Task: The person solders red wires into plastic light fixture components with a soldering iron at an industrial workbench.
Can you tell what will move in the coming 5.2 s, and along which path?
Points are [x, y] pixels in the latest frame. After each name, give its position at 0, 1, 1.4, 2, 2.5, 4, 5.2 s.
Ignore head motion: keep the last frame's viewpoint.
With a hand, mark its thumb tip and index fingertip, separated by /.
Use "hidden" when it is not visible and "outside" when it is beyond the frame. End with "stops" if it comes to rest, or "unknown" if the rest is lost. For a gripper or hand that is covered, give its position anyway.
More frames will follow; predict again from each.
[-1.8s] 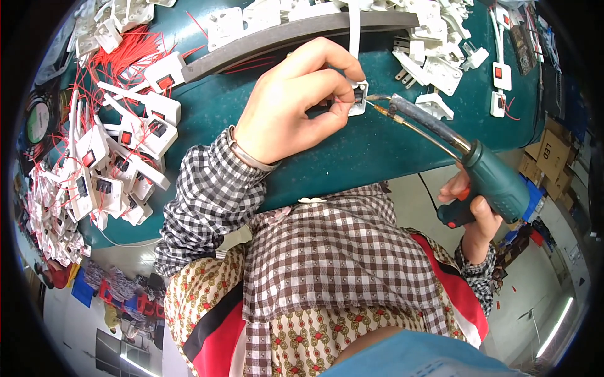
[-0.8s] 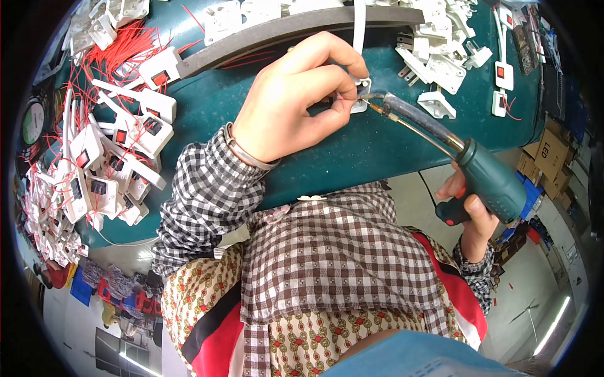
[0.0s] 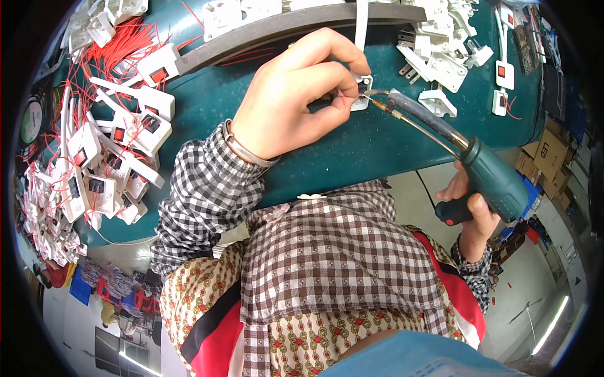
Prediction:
green soldering gun: [482, 166] [489, 169] [495, 169] [512, 172] [518, 178] [499, 177] [481, 177]
white gooseneck light fixture with switch: [361, 90] [362, 90] [361, 91] [349, 93] [337, 109] [369, 96] [366, 90]
left hand: [344, 94]/[348, 91] [344, 94]/[349, 93] [341, 99]/[351, 93] [340, 103]/[332, 59] [195, 129]/[182, 111] [340, 105]/[352, 101] [339, 107]/[352, 99]
right hand: [475, 198]/[457, 157] [482, 201]/[463, 157] [490, 201]/[466, 160] [514, 204]/[483, 161] [519, 208]/[491, 166] [501, 204]/[474, 163] [473, 211]/[457, 164]

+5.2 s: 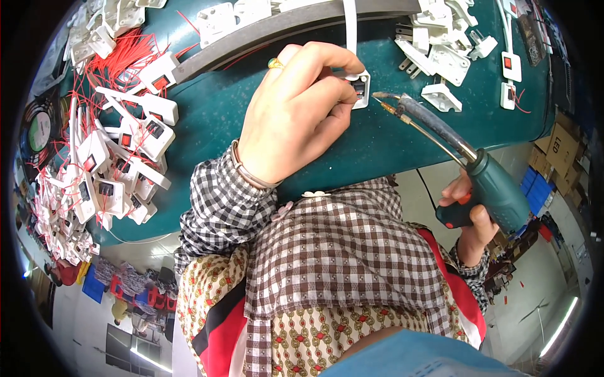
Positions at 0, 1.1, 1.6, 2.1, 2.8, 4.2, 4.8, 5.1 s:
green soldering gun: [488, 175] [483, 173] [480, 172] [488, 175] [529, 178] [531, 147] [536, 140] [531, 142]
white gooseneck light fixture with switch: [359, 88] [358, 87] [358, 88] [358, 88] [348, 89] [284, 176] [225, 195] [153, 252]
short red wire: hidden hidden hidden hidden [341, 102] [272, 211] [237, 221] [176, 259]
left hand: [336, 106]/[347, 97] [334, 104]/[346, 98] [333, 105]/[345, 99] [332, 105]/[344, 99] [332, 135]/[323, 84] [302, 170]/[239, 206] [259, 179]/[186, 225] [197, 230]/[131, 259]
right hand: [479, 212]/[464, 162] [472, 210]/[459, 163] [469, 208]/[456, 161] [476, 213]/[460, 160] [531, 203]/[511, 163] [534, 165]/[525, 137] [538, 158]/[530, 129] [539, 156]/[530, 126]

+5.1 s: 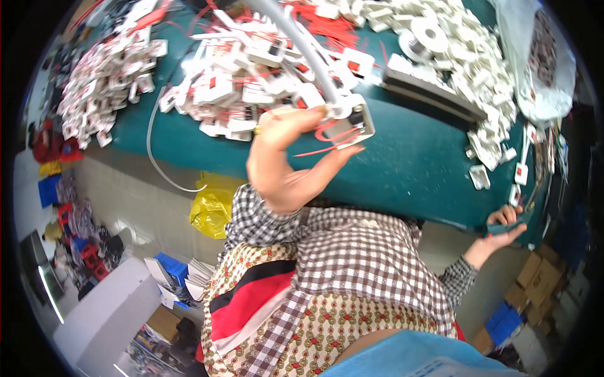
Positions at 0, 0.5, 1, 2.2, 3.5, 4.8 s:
green soldering gun: [519, 220] [516, 228] [523, 229] [541, 219] [517, 179] hidden
white gooseneck light fixture with switch: [347, 119] [232, 75] hidden hidden hidden hidden
white gooseneck light fixture with switch: [521, 173] [521, 173] [521, 173] [530, 164] [461, 152] [461, 154]
left hand: [346, 146]/[305, 110] [244, 97]/[231, 59] [214, 83]/[170, 46] [546, 150]/[541, 142] [461, 160]/[470, 157] [460, 158]/[472, 155]
right hand: [523, 229]/[519, 208] [526, 231]/[521, 216] [527, 239]/[522, 217] [542, 233]/[540, 210] [524, 198]/[507, 172] unknown

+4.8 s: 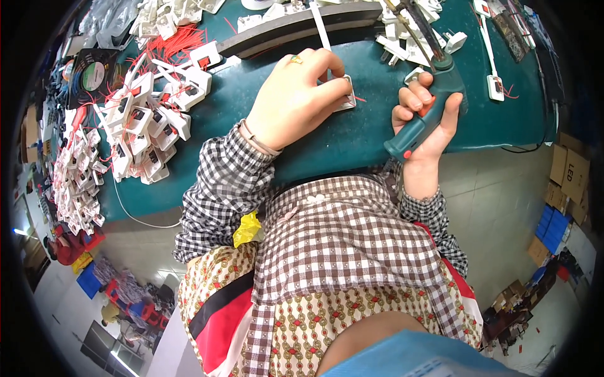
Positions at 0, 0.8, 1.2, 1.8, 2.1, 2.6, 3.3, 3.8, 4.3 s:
green soldering gun: hidden [443, 78] [444, 79] [444, 80] [446, 80] [445, 80] [448, 82] [452, 85] [471, 106]
white gooseneck light fixture with switch: [343, 91] [347, 91] [343, 92] [350, 99] [352, 104] [341, 95] [344, 94] [355, 92] [340, 83]
left hand: [336, 100]/[344, 89] [344, 102]/[344, 93] [334, 94]/[341, 86] [346, 101]/[349, 92] [350, 98]/[350, 90] [331, 85]/[336, 73] [344, 84]/[348, 66] [347, 106]/[349, 101] [334, 96]/[336, 89]

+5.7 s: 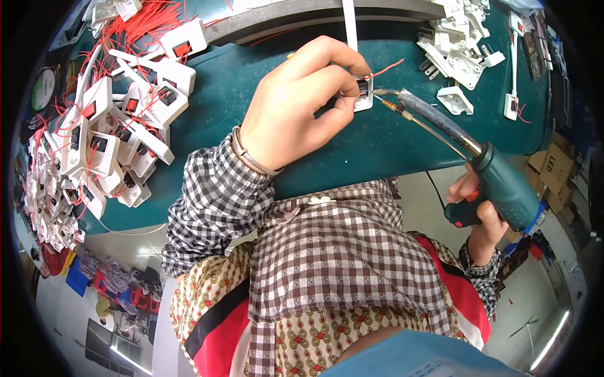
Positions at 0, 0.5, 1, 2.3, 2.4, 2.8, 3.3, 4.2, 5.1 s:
green soldering gun: [495, 172] [493, 167] [490, 167] [531, 164] [533, 166] [530, 170] [521, 172] [507, 180] [489, 184]
short red wire: hidden hidden hidden [247, 47] [247, 47] [247, 47] [276, 49] [361, 99] [360, 98]
left hand: [343, 95]/[349, 92] [349, 97]/[348, 92] [348, 97]/[347, 92] [203, 44]/[190, 22] [186, 37]/[183, 18] [176, 29]/[173, 17] [276, 57]/[261, 49] [340, 100]/[349, 93] [345, 102]/[349, 99]
right hand: [487, 208]/[471, 157] [479, 207]/[467, 176] [474, 207]/[461, 175] [530, 196]/[505, 148] [530, 200]/[506, 150] [526, 201]/[502, 154] [519, 202]/[494, 154] [504, 209]/[483, 161] [478, 222]/[465, 170]

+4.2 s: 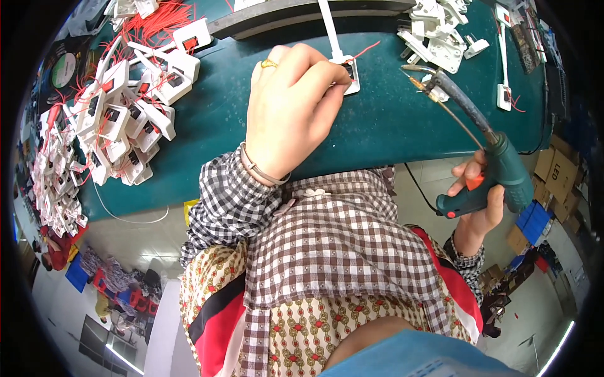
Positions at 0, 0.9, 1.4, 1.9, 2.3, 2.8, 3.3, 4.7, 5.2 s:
green soldering gun: [503, 162] [484, 165] [477, 161] [476, 158] [476, 161] [488, 163] [530, 138] [530, 134] [512, 156]
left hand: [329, 87]/[335, 78] [334, 89]/[336, 84] [334, 89]/[337, 84] [335, 89]/[337, 84] [333, 91]/[335, 84] [332, 90]/[333, 83] [336, 108]/[346, 80] [227, 72]/[198, 32] [178, 91]/[164, 84]
right hand: [502, 191]/[478, 146] [474, 202]/[459, 154] [466, 196]/[452, 171] [464, 194]/[451, 153] [460, 195]/[451, 154] [476, 197]/[463, 155] [537, 158]/[523, 128] [531, 155]/[522, 128] [515, 173]/[505, 147]

